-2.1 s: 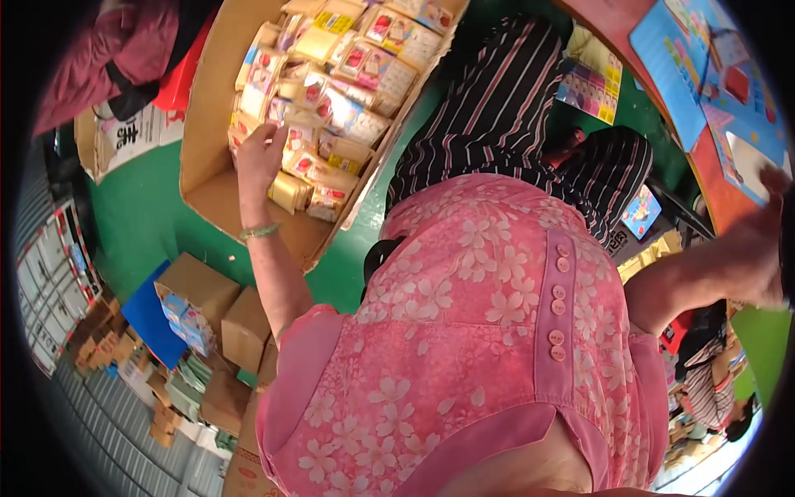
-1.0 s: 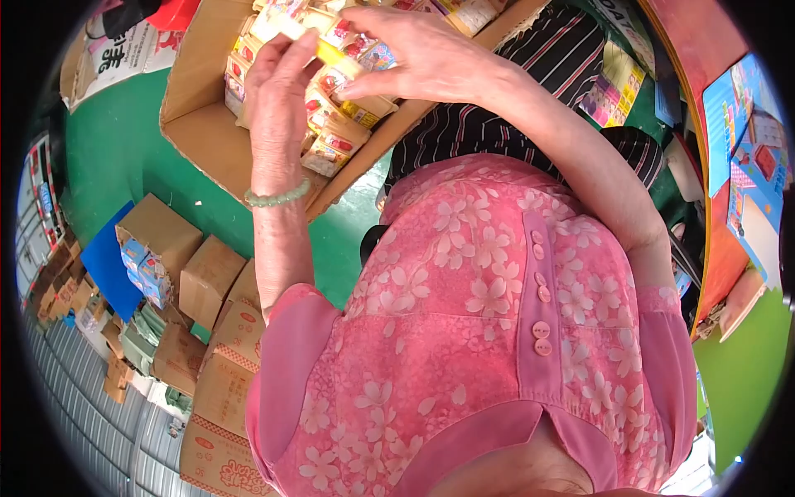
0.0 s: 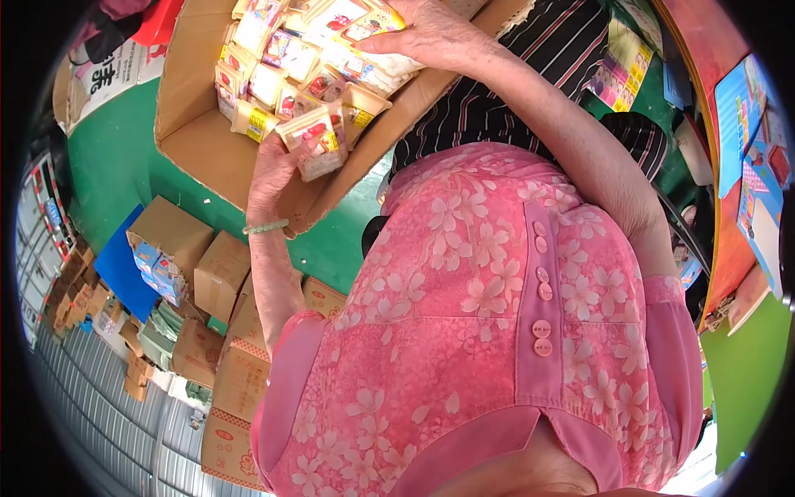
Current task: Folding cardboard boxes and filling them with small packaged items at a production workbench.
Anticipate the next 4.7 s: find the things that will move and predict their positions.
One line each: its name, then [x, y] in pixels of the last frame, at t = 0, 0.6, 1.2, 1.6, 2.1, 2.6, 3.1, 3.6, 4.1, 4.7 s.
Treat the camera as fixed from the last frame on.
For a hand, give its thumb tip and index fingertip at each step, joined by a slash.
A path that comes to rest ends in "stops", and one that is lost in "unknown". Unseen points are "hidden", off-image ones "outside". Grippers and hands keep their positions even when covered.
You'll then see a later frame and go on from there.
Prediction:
stack of yellow candy packs: [366, 35] [372, 27] [361, 50] [382, 35] [369, 42] [379, 42] [367, 38] [360, 38] [366, 31] [341, 27]
yellow strawberry candy pack: [313, 142] [338, 72] hidden hidden hidden hidden hidden hidden hidden hidden
yellow strawberry candy pack: [256, 122] [256, 122] [256, 122] [256, 122] [256, 131] [275, 140] [300, 126] [315, 115] [256, 101] hidden
left hand: [318, 139]/[310, 123] [311, 64]/[313, 38] [324, 46]/[329, 22] [297, 101]/[280, 105] [276, 122]/[243, 136] [275, 133]/[271, 125] [298, 113]/[291, 109] [313, 106]/[311, 96] [250, 100]/[253, 75] [298, 25]/outside
right hand: [358, 45]/[385, 18] [339, 23]/[350, 30] [338, 78]/[367, 19] [359, 27]/outside [352, 40]/outside [355, 39]/outside [353, 45]/outside [352, 42]/[347, 8] [352, 44]/outside [359, 18]/outside

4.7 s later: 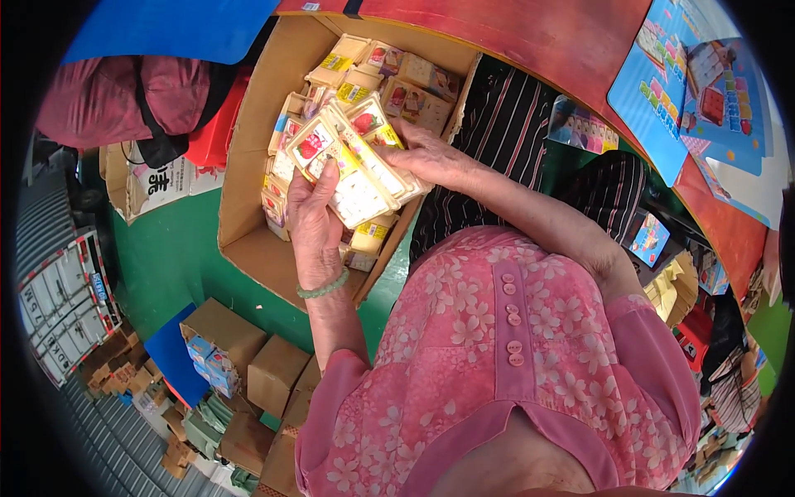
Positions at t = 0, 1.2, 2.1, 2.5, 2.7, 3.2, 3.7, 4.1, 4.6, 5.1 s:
stack of yellow candy packs: [358, 159] [451, 157] [490, 171] [497, 173] [497, 173] [491, 175] [489, 175] [480, 177] [479, 173] [555, 208]
left hand: [329, 164]/[320, 138] [434, 183]/[391, 108] [473, 143]/[479, 122] [475, 142]/[482, 124] [477, 142]/[484, 122] [473, 140]/[483, 135] [474, 136]/[487, 124] [461, 140]/[474, 123] [456, 135]/[472, 134] [514, 130]/[530, 104]
right hand: [368, 152]/[372, 127] [467, 204]/[472, 117] [488, 210]/[507, 127] [503, 214]/[530, 144] [507, 209]/[527, 146] [501, 205]/[520, 163] [498, 209]/[516, 161] [501, 201]/[511, 169] [496, 194]/[506, 169] [552, 250]/[582, 202]

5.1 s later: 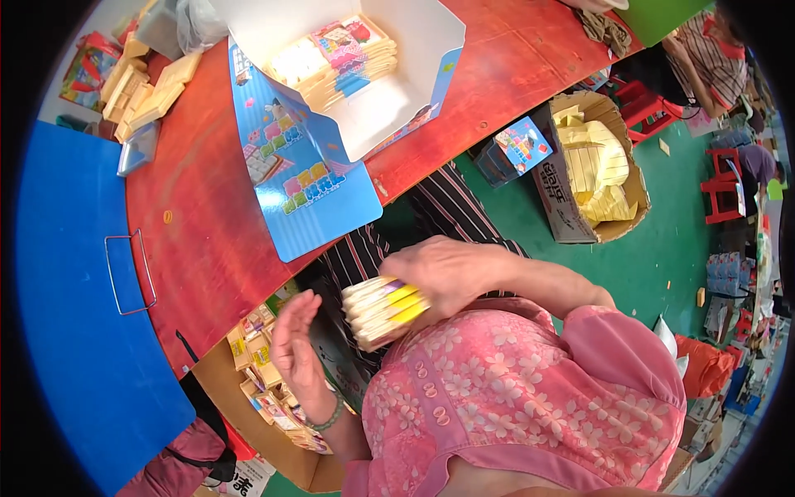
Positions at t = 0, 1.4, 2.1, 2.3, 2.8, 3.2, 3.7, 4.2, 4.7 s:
stack of yellow candy packs: [385, 311] [305, 99] [344, 85] [335, 75] [295, 113] [297, 108] [291, 108] [293, 114] [306, 113]
left hand: [298, 337]/[298, 296] [316, 167]/[295, 121] [278, 175]/[252, 135] [287, 176]/[250, 119] [284, 172]/[254, 125] [278, 172]/[272, 140] [288, 166]/[270, 145] [301, 154]/[269, 119] [359, 109]/[333, 56]
right hand: [418, 327]/[395, 279] [371, 38]/[311, 43] [330, 67]/[302, 57] [316, 68]/[275, 75] [322, 67]/[276, 81] [341, 49]/[298, 56] [344, 32]/[306, 45] [311, 74]/[304, 77] [287, 101]/[301, 94]

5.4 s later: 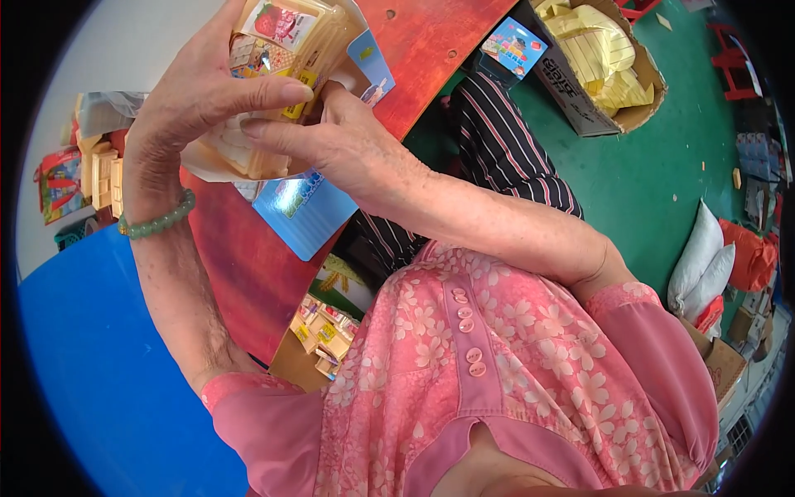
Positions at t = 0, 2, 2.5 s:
stack of yellow candy packs: [271, 87] [289, 113] [275, 118]
left hand: [326, 97]/outside [343, 40]/[332, 30] [347, 16]/[315, 56]
right hand: [249, 132]/[265, 94] [330, 170]/[326, 117] [308, 156]/[277, 135]

